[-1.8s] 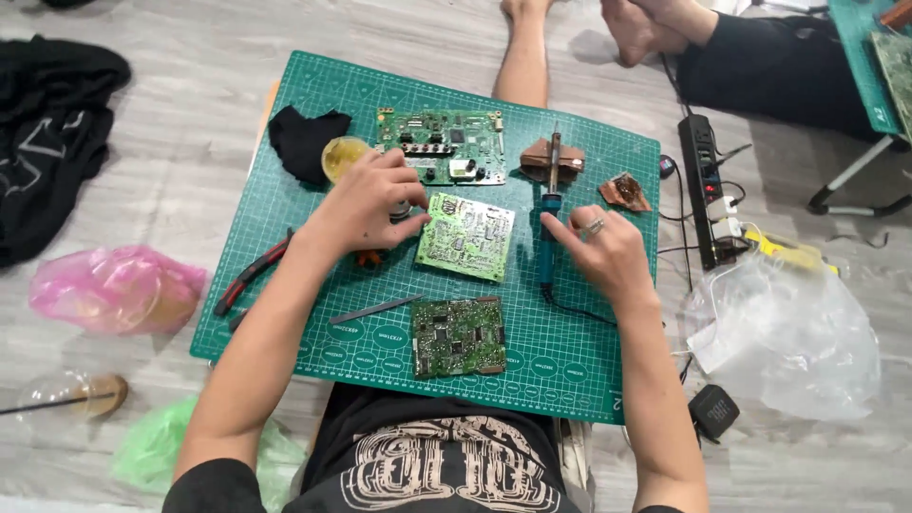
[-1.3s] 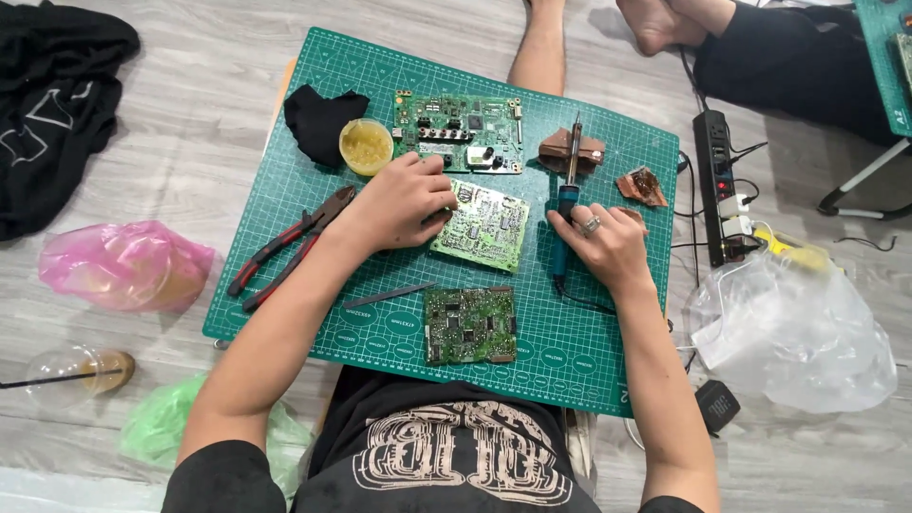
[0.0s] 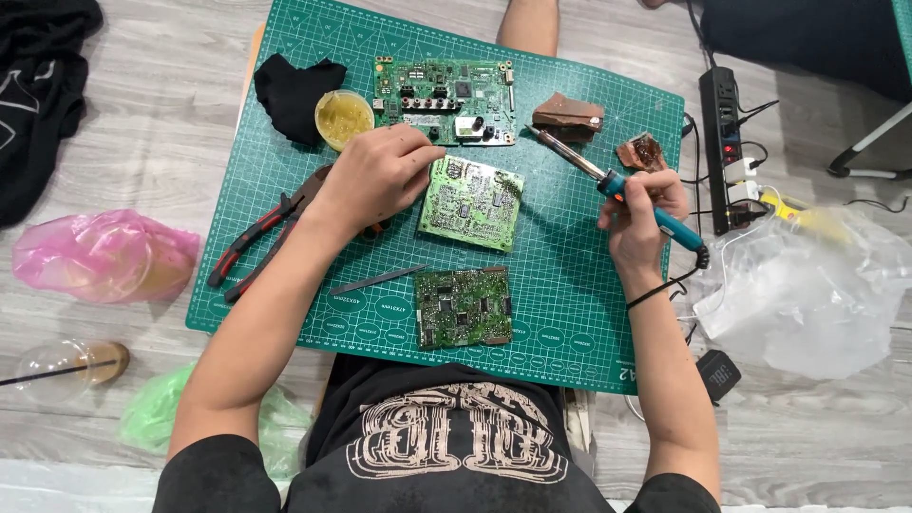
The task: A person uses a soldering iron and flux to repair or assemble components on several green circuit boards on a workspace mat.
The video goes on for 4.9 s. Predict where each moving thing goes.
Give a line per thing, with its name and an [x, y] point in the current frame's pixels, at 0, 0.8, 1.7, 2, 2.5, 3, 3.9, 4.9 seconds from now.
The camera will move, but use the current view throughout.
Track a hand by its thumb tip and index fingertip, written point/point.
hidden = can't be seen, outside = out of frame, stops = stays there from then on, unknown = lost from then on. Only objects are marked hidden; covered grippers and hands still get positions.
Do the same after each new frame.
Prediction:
teal soldering iron: [616, 185] [613, 190] [595, 177] [600, 185] [611, 176] stops
thin solder wire: [446, 154] [438, 126] [463, 121] [457, 104] [456, 109] [451, 110] [454, 115] [457, 122]
left hand: [430, 157]/[434, 158] [404, 140]/[422, 120] [427, 131]/[449, 122] [414, 131]/[451, 102] [416, 133]/[448, 108] [412, 130]/[442, 110] [416, 129]/[443, 116] [420, 130]/[444, 118]
right hand: [637, 180]/[632, 185] [644, 179]/[645, 192] [613, 187]/[618, 180] [616, 185]/[625, 184] [637, 170]/[639, 176] [643, 166]/[644, 175] [650, 163]/[641, 171] [652, 164]/[653, 169]

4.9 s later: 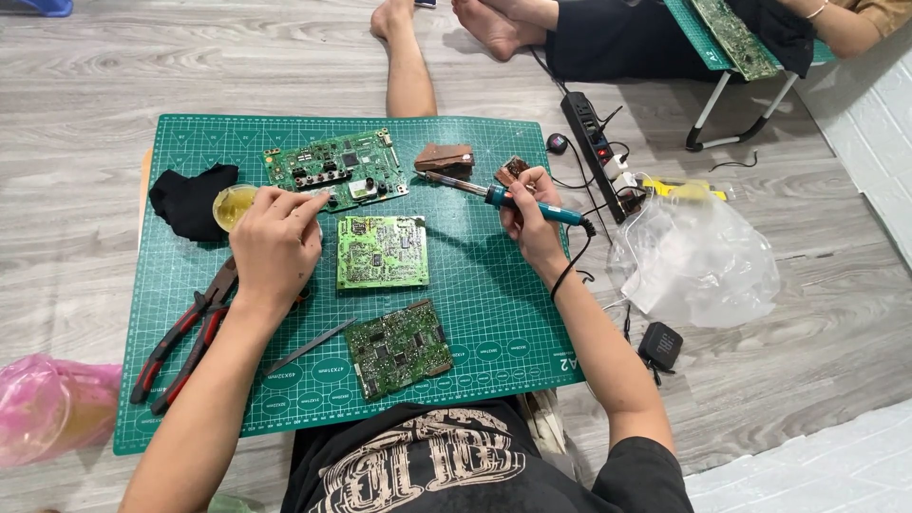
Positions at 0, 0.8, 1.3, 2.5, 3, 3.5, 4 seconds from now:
teal soldering iron: [499, 197] [499, 199] [498, 210] [473, 220] stops
thin solder wire: [341, 192] [330, 199] [344, 214] [354, 223] stops
left hand: [309, 208]/[327, 193] [319, 203]/[321, 198] [326, 207]/[321, 215] [338, 226]/[328, 229] stops
right hand: [519, 181]/[523, 185] [523, 183]/[524, 190] [518, 189]/[523, 202] [483, 203]/[496, 208] stops

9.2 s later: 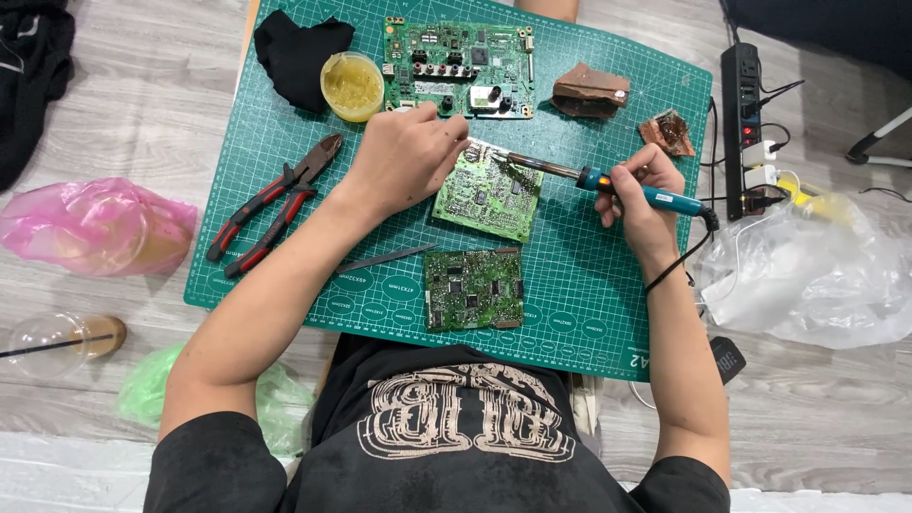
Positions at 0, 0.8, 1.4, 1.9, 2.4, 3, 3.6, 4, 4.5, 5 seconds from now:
right hand: [618, 167]/[620, 176] [606, 169]/[620, 174] [607, 169]/[620, 176] [611, 169]/[624, 176] [622, 167]/[632, 177] [623, 166]/[634, 177] [625, 166]/[638, 176] [621, 169]/[632, 178] [609, 182]/[627, 180] [604, 200]/[625, 187]

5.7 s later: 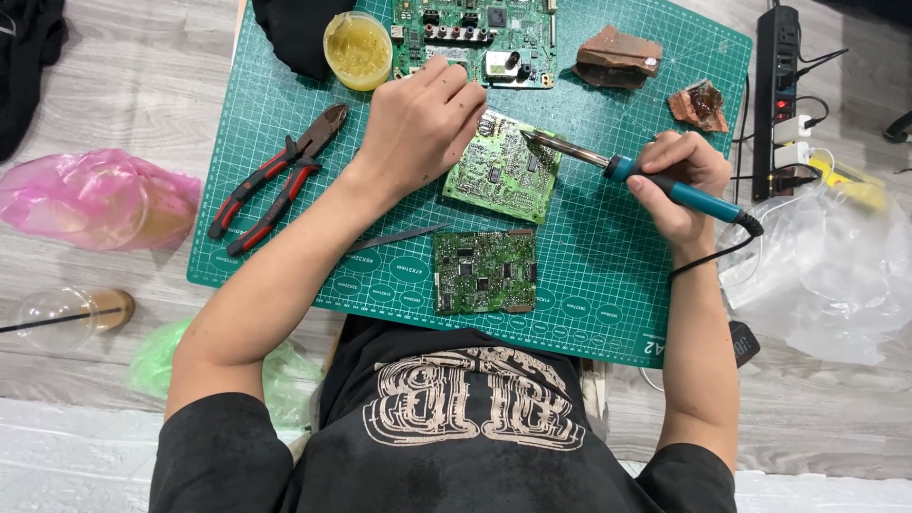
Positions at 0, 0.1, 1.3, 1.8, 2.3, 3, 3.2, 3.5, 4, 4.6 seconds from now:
thin solder wire: [499, 115] [499, 115] [499, 116] [498, 118] [500, 115] [502, 119] [508, 127] stops
left hand: [480, 94]/[471, 98] [480, 96]/[472, 98] [478, 98]/[472, 99] [479, 100]/[472, 100] [480, 98]/[471, 101] [482, 106]/[473, 105] [490, 113]/[480, 119] [497, 117]/[483, 122] stops

